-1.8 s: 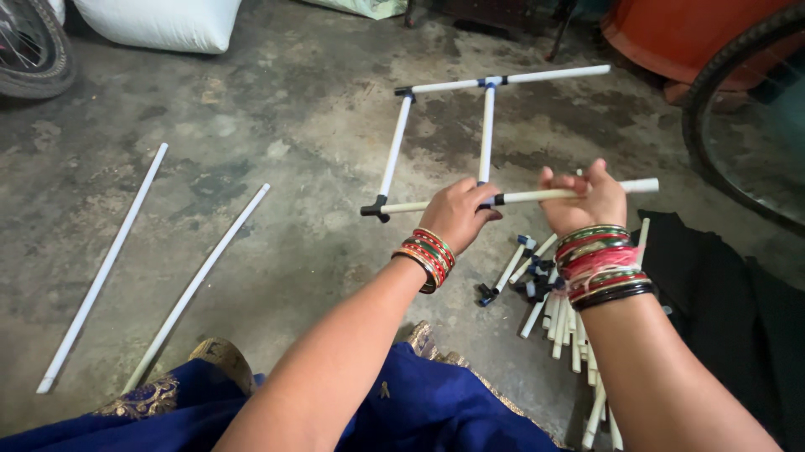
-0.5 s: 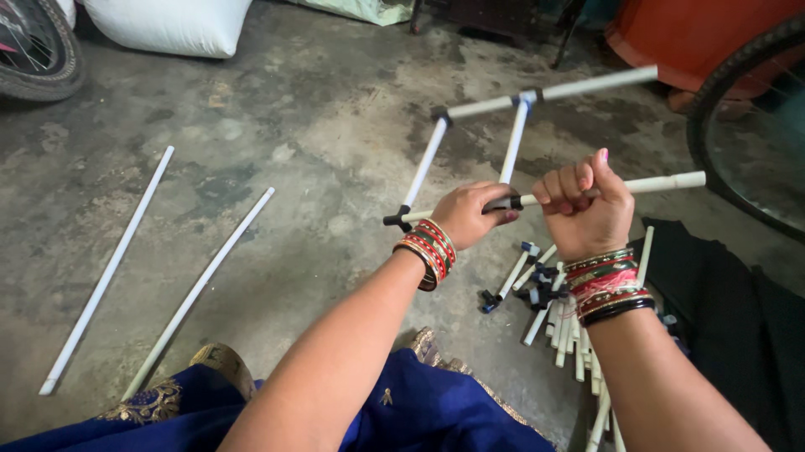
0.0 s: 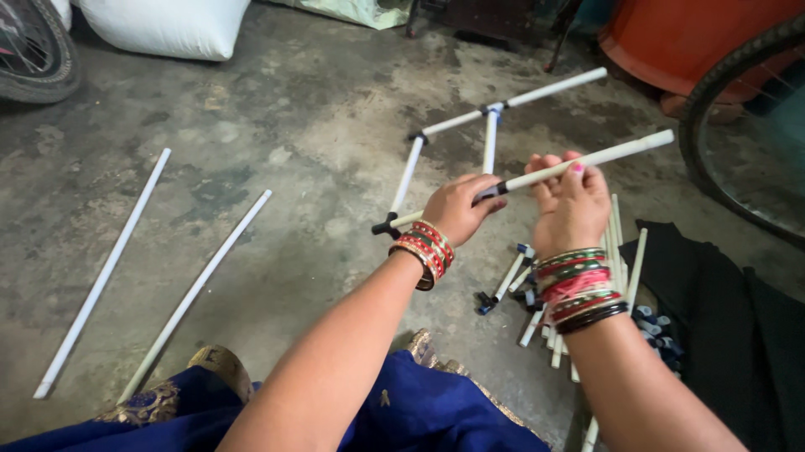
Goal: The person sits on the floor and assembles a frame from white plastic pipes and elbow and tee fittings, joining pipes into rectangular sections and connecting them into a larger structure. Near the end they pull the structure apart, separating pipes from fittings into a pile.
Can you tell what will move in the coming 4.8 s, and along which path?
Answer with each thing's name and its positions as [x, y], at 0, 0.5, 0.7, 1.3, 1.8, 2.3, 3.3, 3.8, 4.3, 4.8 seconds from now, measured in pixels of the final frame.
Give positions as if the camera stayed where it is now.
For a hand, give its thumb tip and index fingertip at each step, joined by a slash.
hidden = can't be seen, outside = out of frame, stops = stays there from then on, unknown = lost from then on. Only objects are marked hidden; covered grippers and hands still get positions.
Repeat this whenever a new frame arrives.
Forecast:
white pipe frame with fittings: [450, 167] [443, 168] [443, 155] [420, 156] [414, 131] [398, 145] [437, 116] [437, 107] [396, 162] [413, 155]
white plastic pipe: [589, 161] [588, 161] [585, 161] [559, 142] [549, 189] [563, 179] [600, 209] [569, 178] [560, 204] [549, 208]
white plastic pipe: [556, 88] [539, 89] [548, 70] [513, 76] [531, 75] [499, 81] [583, 167] [536, 143] [535, 185] [545, 211]
short white plastic pipe: [430, 213] [428, 220] [425, 211] [406, 202] [397, 188] [377, 189] [355, 170] hidden hidden hidden
blue and white pipe fitting: hidden hidden hidden hidden hidden [442, 175] [394, 217] [476, 155] stops
white plastic pipe: [489, 147] [482, 147] [483, 136] [460, 133] [462, 127] [440, 131] [466, 163] [470, 128] hidden hidden
white pipe with black elbow fitting: [406, 176] [398, 181] [398, 167] [375, 166] [368, 128] [352, 150] [408, 69] [404, 90] [395, 118] [386, 144]
left hand: [503, 203]/[497, 186] [508, 204]/[498, 185] [502, 201]/[493, 182] [482, 185]/[480, 170] [470, 198]/[468, 185] [453, 186]/[453, 171] [387, 225]/[392, 226] [434, 149]/[459, 113] [452, 179]/[459, 167] [459, 189]/[474, 179]
right hand: [577, 163]/[568, 156] [547, 160]/[546, 164] [539, 165]/[541, 159] [531, 171]/[524, 177] [502, 188]/[504, 192] [541, 171]/[551, 161] [583, 184]/[592, 184] [550, 158]/[563, 157] [514, 189]/[518, 180] [498, 200]/[496, 186]

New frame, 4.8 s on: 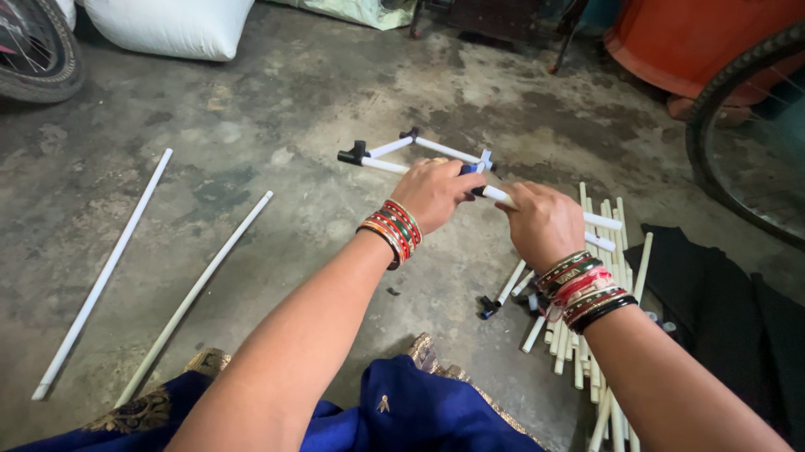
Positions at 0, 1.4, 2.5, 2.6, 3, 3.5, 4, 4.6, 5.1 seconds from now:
white pipe frame with fittings: [418, 158] [408, 172] [403, 176] [402, 175] [404, 175] [403, 180] [402, 178] [397, 184] [417, 190]
white plastic pipe: [556, 213] [552, 219] [545, 233] [547, 230] [545, 228] [571, 209] [563, 236] [575, 215] [621, 287]
white plastic pipe: [551, 216] [555, 211] [536, 234] [541, 225] [547, 220] [557, 208] [549, 223] [587, 232] [617, 293]
blue and white pipe fitting: [485, 161] hidden hidden hidden hidden hidden hidden hidden [485, 188]
white pipe with black elbow fitting: [390, 147] [381, 162] [381, 162] [378, 160] hidden hidden hidden hidden [393, 183]
left hand: [464, 193]/[479, 183] [462, 195]/[471, 191] [457, 204]/[468, 197] [456, 201]/[469, 194] [460, 198]/[472, 193] [466, 199]/[471, 194] [462, 197]/[472, 194] [454, 195]/[466, 183] [467, 204]/[479, 190]
right hand: [503, 204]/[501, 190] [504, 209]/[523, 189] [500, 219]/[502, 227] [503, 217]/[511, 224] [502, 210]/[518, 213] [507, 207]/[521, 195] [505, 220]/[512, 206] [542, 208]/[549, 194] [600, 272]/[626, 265]

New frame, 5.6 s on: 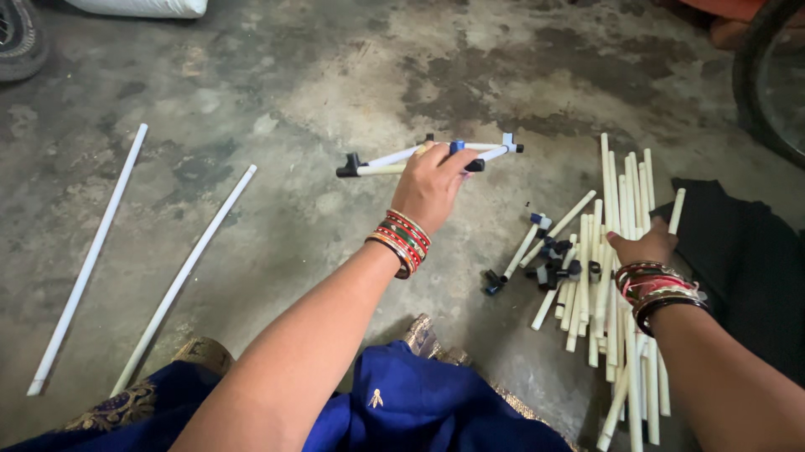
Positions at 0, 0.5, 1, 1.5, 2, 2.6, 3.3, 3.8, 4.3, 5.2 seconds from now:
white pipe frame with fittings: [430, 154] [458, 159] [437, 151] [467, 102] [471, 111] [480, 143] [481, 123] [516, 98] [507, 110] [513, 135]
short white plastic pipe: [468, 146] [519, 175] [497, 233] [466, 191] [470, 171] [479, 209] [492, 175] [495, 207] [490, 208] [487, 228]
blue and white pipe fitting: [508, 144] [565, 156] hidden hidden hidden [527, 180] [553, 183] hidden hidden hidden
white plastic pipe: [488, 154] [497, 142] [482, 120] [527, 98] [534, 105] [496, 97] [532, 105] [574, 112] [553, 127] [547, 162]
white pipe with black elbow fitting: [394, 157] [426, 183] [392, 194] [404, 94] [410, 110] [451, 173] [422, 135] [458, 81] [463, 81] [479, 105]
left hand: [466, 174]/[474, 157] [443, 124]/[438, 106] [415, 106]/[379, 50] [487, 199]/[477, 195] [482, 186]/[469, 171] [446, 190]/[421, 176] [425, 168]/[431, 165] [444, 154]/[442, 122] [448, 148]/[449, 128] [457, 163]/[460, 153]
right hand: [611, 237]/[657, 221] [570, 189]/[614, 151] [519, 191]/[533, 197] [524, 163]/[517, 188] [547, 158]/[529, 187] [524, 142]/[512, 171] [566, 156]/[542, 171] [477, 203]/[487, 217] [475, 205]/[485, 220] [469, 208]/[466, 233]

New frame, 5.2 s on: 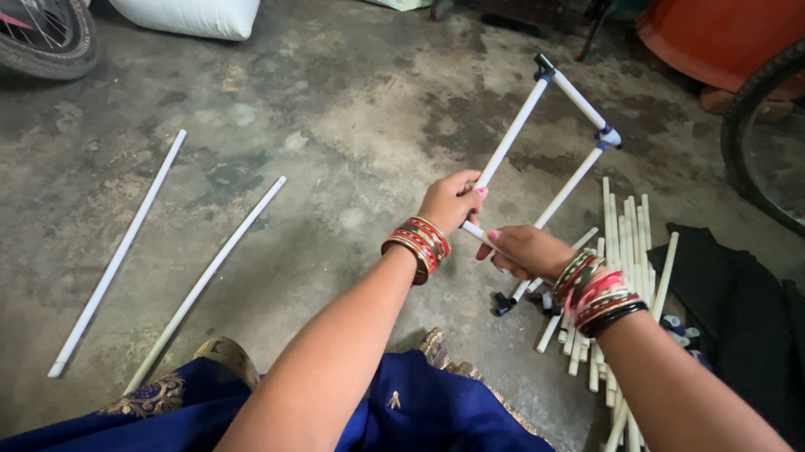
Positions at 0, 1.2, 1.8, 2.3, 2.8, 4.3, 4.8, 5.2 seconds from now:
white pipe frame with fittings: [535, 169] [519, 169] [516, 156] [525, 170] [513, 161] [503, 167] [523, 181] [536, 177]
short white plastic pipe: [506, 251] [526, 242] [526, 239] [519, 250] [526, 238] [582, 276] hidden hidden
blue and white pipe fitting: hidden hidden [499, 247] [487, 259] [484, 249] [495, 258] [516, 271] [538, 283]
white plastic pipe: [563, 196] [545, 194] [544, 179] [542, 201] [528, 186] [527, 194] [554, 206] [577, 203]
white pipe with black elbow fitting: [506, 141] [485, 147] [486, 135] [505, 145] [487, 133] [475, 150] [489, 157] [484, 157]
left hand: [481, 190]/[483, 182] [476, 183]/[478, 183] [480, 182]/[481, 180] [486, 187]/[487, 185] [477, 179]/[480, 178] [472, 186]/[475, 186] [475, 197]/[482, 195] [461, 190]/[470, 192]
right hand: [491, 232]/[485, 255] [480, 236]/[502, 237] [492, 235]/[506, 235] [491, 226]/[489, 254] [482, 229]/[500, 232] [578, 282]/[581, 273] [582, 265]/[596, 256] [552, 247]/[541, 242]

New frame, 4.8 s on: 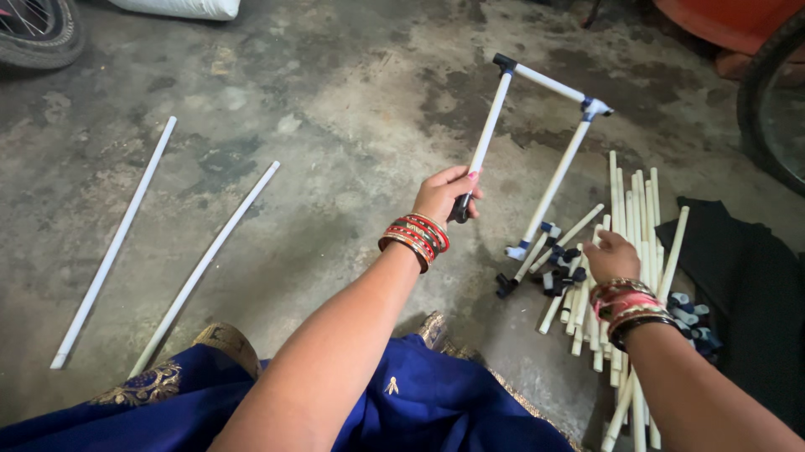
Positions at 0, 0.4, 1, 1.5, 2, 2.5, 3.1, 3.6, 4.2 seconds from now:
white pipe frame with fittings: [523, 157] [537, 151] [587, 120] [657, 159] [606, 220] [623, 197] [620, 192] [616, 217] [633, 202]
blue and white pipe fitting: [517, 251] [541, 263] [519, 222] [496, 208] [506, 192] [503, 191] [501, 186] [502, 188] [462, 190]
white plastic pipe: [556, 182] [581, 178] [613, 159] [605, 153] [601, 186] [616, 170] [614, 167] [613, 176] [627, 174]
white pipe with black elbow fitting: [487, 132] [482, 133] [525, 87] [638, 216] [555, 244] [591, 224] [587, 221] [577, 257] [590, 227]
left hand: [473, 175]/[481, 173] [457, 169]/[468, 170] [509, 200]/[482, 145] [512, 218]/[496, 179] [523, 187]/[505, 167] [514, 173]/[493, 166] [520, 175]/[497, 154] [501, 160]/[498, 191] [477, 174]/[465, 193]
right hand: [587, 243]/[601, 233] [555, 225]/[543, 220] [549, 195]/[555, 190] [544, 184]/[540, 176] [569, 184]/[566, 179] [565, 180]/[568, 173] [567, 176]/[571, 169] [567, 175]/[568, 172] [580, 172]/[582, 171]

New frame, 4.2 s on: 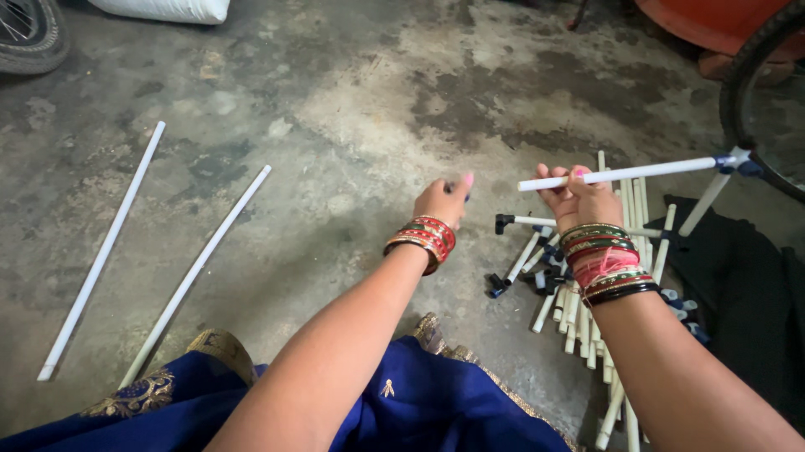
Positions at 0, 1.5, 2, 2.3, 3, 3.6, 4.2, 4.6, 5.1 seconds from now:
white pipe frame with fittings: [623, 201] [541, 137] [512, 199] [509, 214] [493, 235] [519, 198] [527, 199] [552, 176] [572, 162]
blue and white pipe fitting: [455, 191] [481, 212] stops
white plastic pipe: [616, 173] [497, 145] [470, 172] [474, 173] [481, 223] [466, 207] [470, 202] [462, 185] [452, 186]
white pipe with black elbow fitting: [581, 226] [515, 161] [483, 235] [473, 253] [429, 196] [422, 203] [428, 204] [446, 195] [459, 199]
left hand: [469, 175]/[458, 194] [505, 141]/[516, 134] [504, 162]/[501, 164] [504, 182]/[492, 164] [490, 234]/[489, 230] [477, 214]/[474, 207] [480, 211]/[474, 203] [468, 196]/[463, 197] [463, 194]/[458, 193]
right hand: [571, 172]/[573, 171] [582, 118]/[611, 95] [577, 150]/[579, 141] [577, 164]/[582, 163] [592, 184]/[582, 184] [541, 191]/[520, 206] [530, 204]/[521, 204] [553, 190]/[544, 185] [564, 194]/[557, 185]

